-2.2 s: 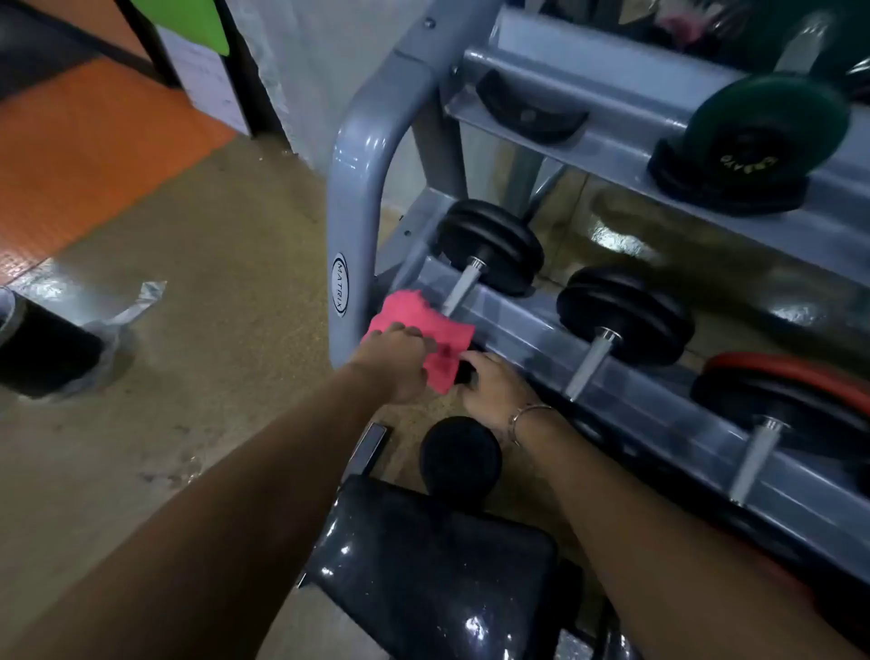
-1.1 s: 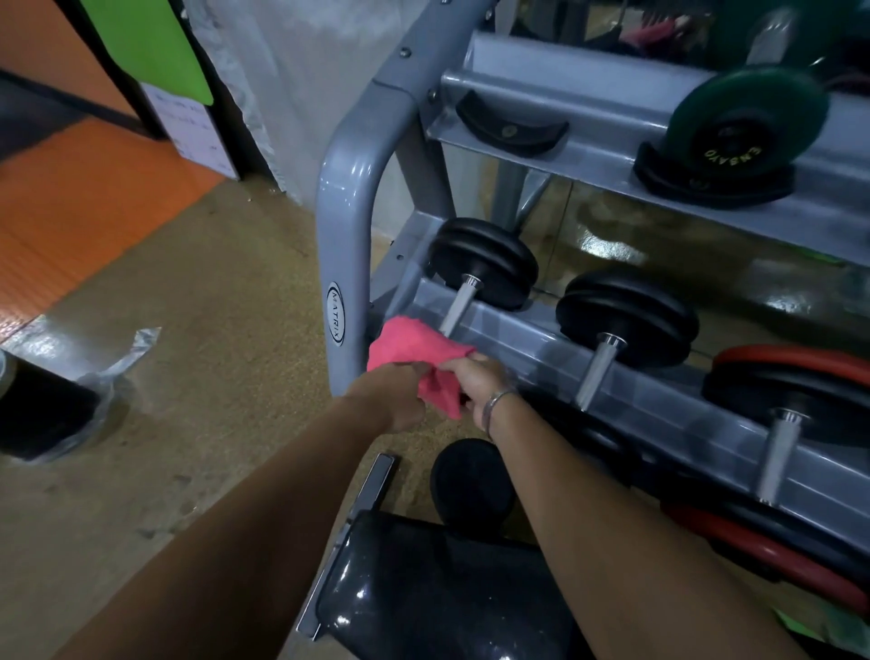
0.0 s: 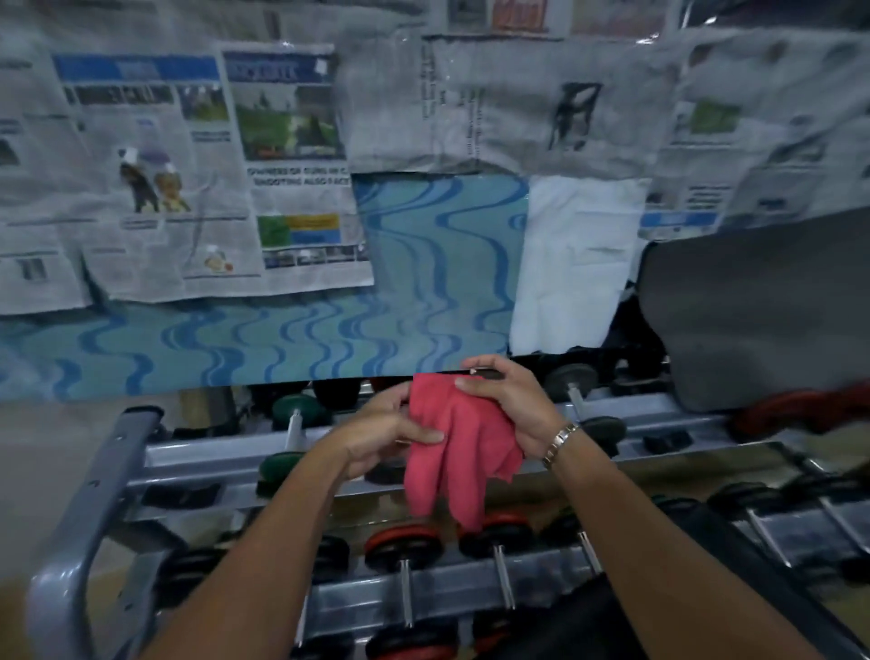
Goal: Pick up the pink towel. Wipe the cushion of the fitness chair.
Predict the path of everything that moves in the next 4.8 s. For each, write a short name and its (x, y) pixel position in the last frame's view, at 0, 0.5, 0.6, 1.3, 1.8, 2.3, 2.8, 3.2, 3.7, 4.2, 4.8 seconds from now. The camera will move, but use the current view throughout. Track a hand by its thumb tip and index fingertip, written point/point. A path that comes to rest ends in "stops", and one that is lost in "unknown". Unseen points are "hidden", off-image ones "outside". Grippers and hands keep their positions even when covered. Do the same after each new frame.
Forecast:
pink towel: (459, 442) (594, 444) (603, 465) (684, 551) (815, 626) (790, 617) (814, 611) (807, 611) (778, 582) (758, 575) (730, 542)
left hand: (447, 445)/(449, 398) (594, 411)/(571, 379) (590, 434)/(568, 391) (668, 542)/(656, 537) outside outside (702, 614)/(688, 582) (686, 608)/(672, 582) stops
right hand: (454, 388)/(459, 370) (627, 437)/(603, 417) (635, 467)/(629, 420) (699, 556)/(707, 548) (812, 599)/(791, 560) (775, 610)/(759, 567) (822, 640)/(799, 588) (815, 628)/(794, 597) (783, 588)/(769, 566) (765, 579)/(740, 553) (724, 521)/(703, 509)

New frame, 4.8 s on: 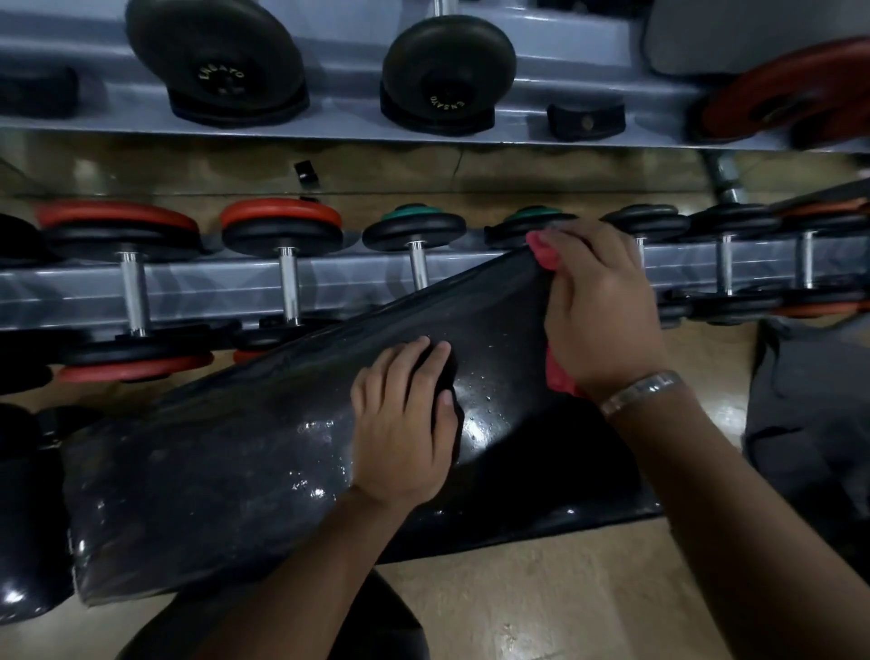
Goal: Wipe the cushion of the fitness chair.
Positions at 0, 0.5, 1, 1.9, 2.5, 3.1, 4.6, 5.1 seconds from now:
pink towel: (564, 299) (538, 309) (554, 307) (576, 439) (574, 448) (557, 432) (503, 321) (476, 351)
left hand: (441, 389)/(436, 346) (440, 389)/(435, 346) (441, 388)/(437, 346) (390, 371)/(388, 335) (387, 373)/(388, 336) (386, 373)/(387, 336) (384, 374)/(374, 338) (382, 374)/(363, 341)
right hand: (574, 265)/(551, 237) (529, 309)/(487, 289) (551, 301)/(511, 282) (526, 453)/(482, 427) (517, 469)/(477, 447) (506, 456)/(462, 426) (455, 307)/(451, 282) (426, 355)/(412, 320)

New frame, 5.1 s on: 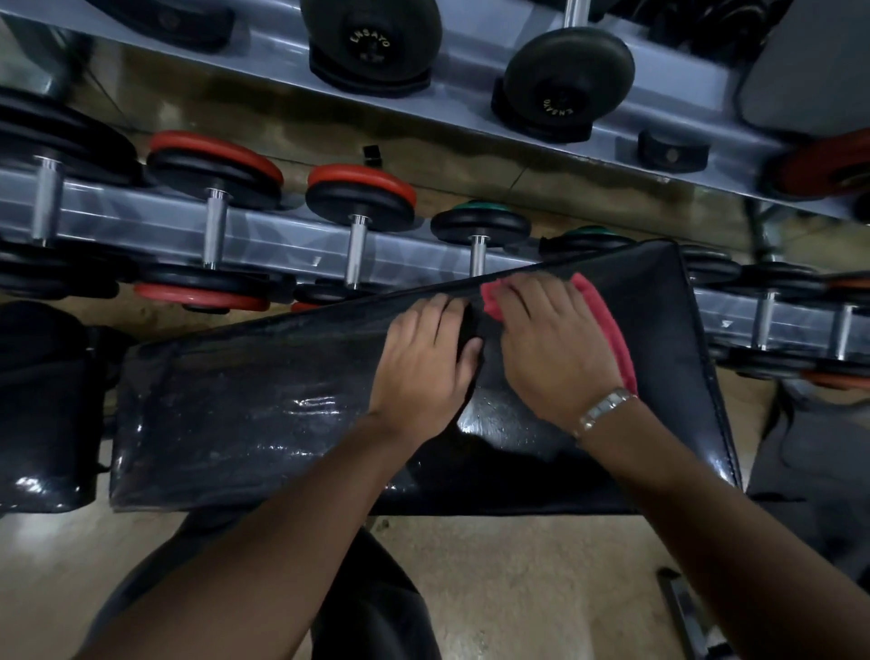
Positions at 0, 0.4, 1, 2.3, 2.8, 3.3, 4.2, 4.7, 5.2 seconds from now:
pink towel: (565, 331) (557, 333) (565, 315) (534, 386) (506, 450) (539, 446) (491, 488) (491, 456) (453, 462)
left hand: (469, 336)/(452, 305) (445, 347)/(434, 305) (440, 356)/(432, 307) (413, 388)/(418, 323) (401, 399)/(403, 343) stops
right hand: (518, 325)/(507, 292) (512, 333)/(493, 299) (515, 302)/(511, 280) (502, 374)/(500, 343) (475, 446)/(469, 409) (510, 444)/(504, 400) (464, 499)/(450, 480) (460, 460)/(448, 438) (443, 452)/(421, 439)

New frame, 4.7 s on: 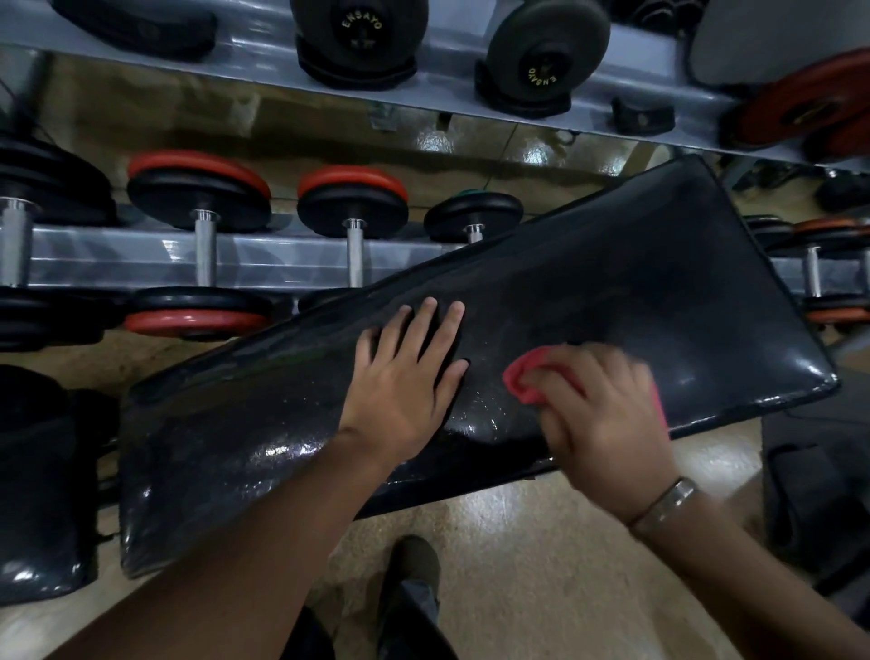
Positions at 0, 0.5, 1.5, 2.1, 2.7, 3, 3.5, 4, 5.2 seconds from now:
pink towel: (578, 388) (537, 405) (492, 298) (490, 308) (513, 377) (522, 397) (513, 406) (493, 446) (460, 415)
left hand: (454, 360)/(445, 307) (455, 359)/(446, 304) (414, 361)/(393, 315) (412, 362)/(392, 312) (400, 375)/(386, 319) (401, 375)/(385, 320) (395, 391)/(379, 339) (392, 405)/(376, 352) (381, 398)/(376, 350)
right hand: (544, 399)/(524, 383) (522, 398)/(496, 389) (463, 261)/(457, 267) (459, 295)/(448, 292) (486, 386)/(457, 385) (488, 411)/(465, 399) (485, 413)/(468, 402) (476, 453)/(467, 452) (444, 395)/(427, 383)

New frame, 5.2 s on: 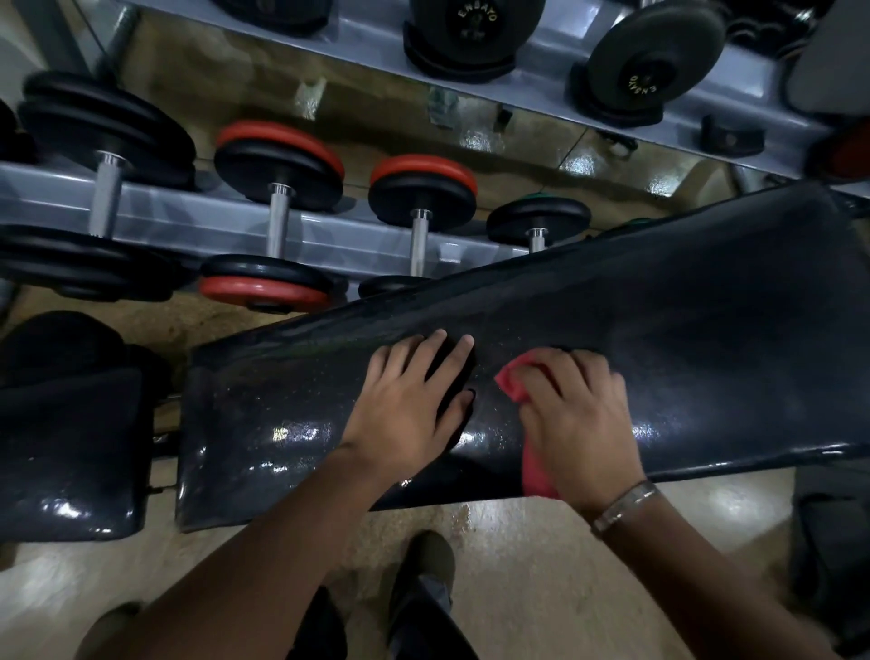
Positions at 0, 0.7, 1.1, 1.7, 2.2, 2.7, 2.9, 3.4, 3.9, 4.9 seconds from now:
pink towel: (544, 415) (526, 338) (522, 309) (503, 284) (475, 318) (500, 304) (489, 339) (528, 352) (492, 406) (482, 457)
left hand: (460, 388)/(457, 340) (448, 377)/(442, 318) (447, 376)/(442, 319) (438, 379)/(439, 314) (418, 391)/(406, 318) (417, 392)/(405, 320) (418, 391)/(406, 321) (412, 397)/(405, 337) (412, 396)/(405, 334) (405, 397)/(403, 336)
right hand: (529, 394)/(511, 379) (524, 358)/(499, 318) (505, 325)/(483, 291) (477, 279)/(479, 271) (474, 333)/(453, 306) (490, 307)/(479, 282) (490, 364)/(460, 334) (500, 382)/(477, 337) (496, 438)/(454, 417) (457, 486)/(426, 482)

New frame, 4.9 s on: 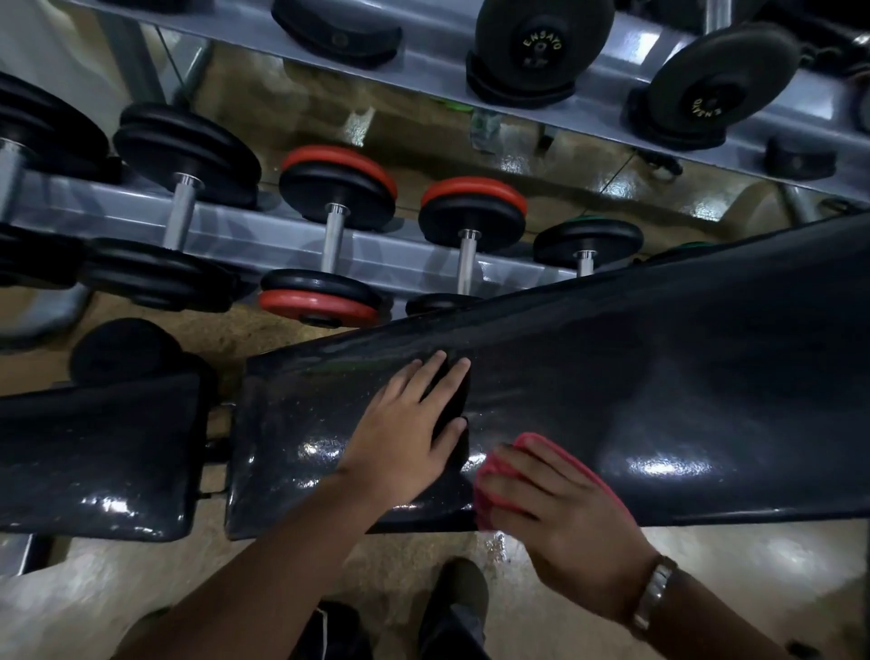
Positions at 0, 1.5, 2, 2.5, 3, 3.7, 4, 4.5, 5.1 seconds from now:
pink towel: (544, 483) (510, 373) (489, 357) (482, 355) (468, 356) (466, 384) (489, 401) (477, 460) (484, 458)
left hand: (463, 416)/(462, 354) (439, 405)/(431, 351) (433, 407)/(409, 349) (433, 406)/(409, 348) (433, 408)/(410, 349) (396, 425)/(376, 365) (390, 438)/(373, 375) stops
right hand: (517, 512)/(483, 506) (515, 380)/(486, 348) (483, 349)/(462, 340) (468, 327)/(460, 329) (455, 333)/(444, 333) (466, 395)/(445, 375) (489, 414)/(462, 384) (481, 475)/(451, 451) (480, 473)/(450, 457)

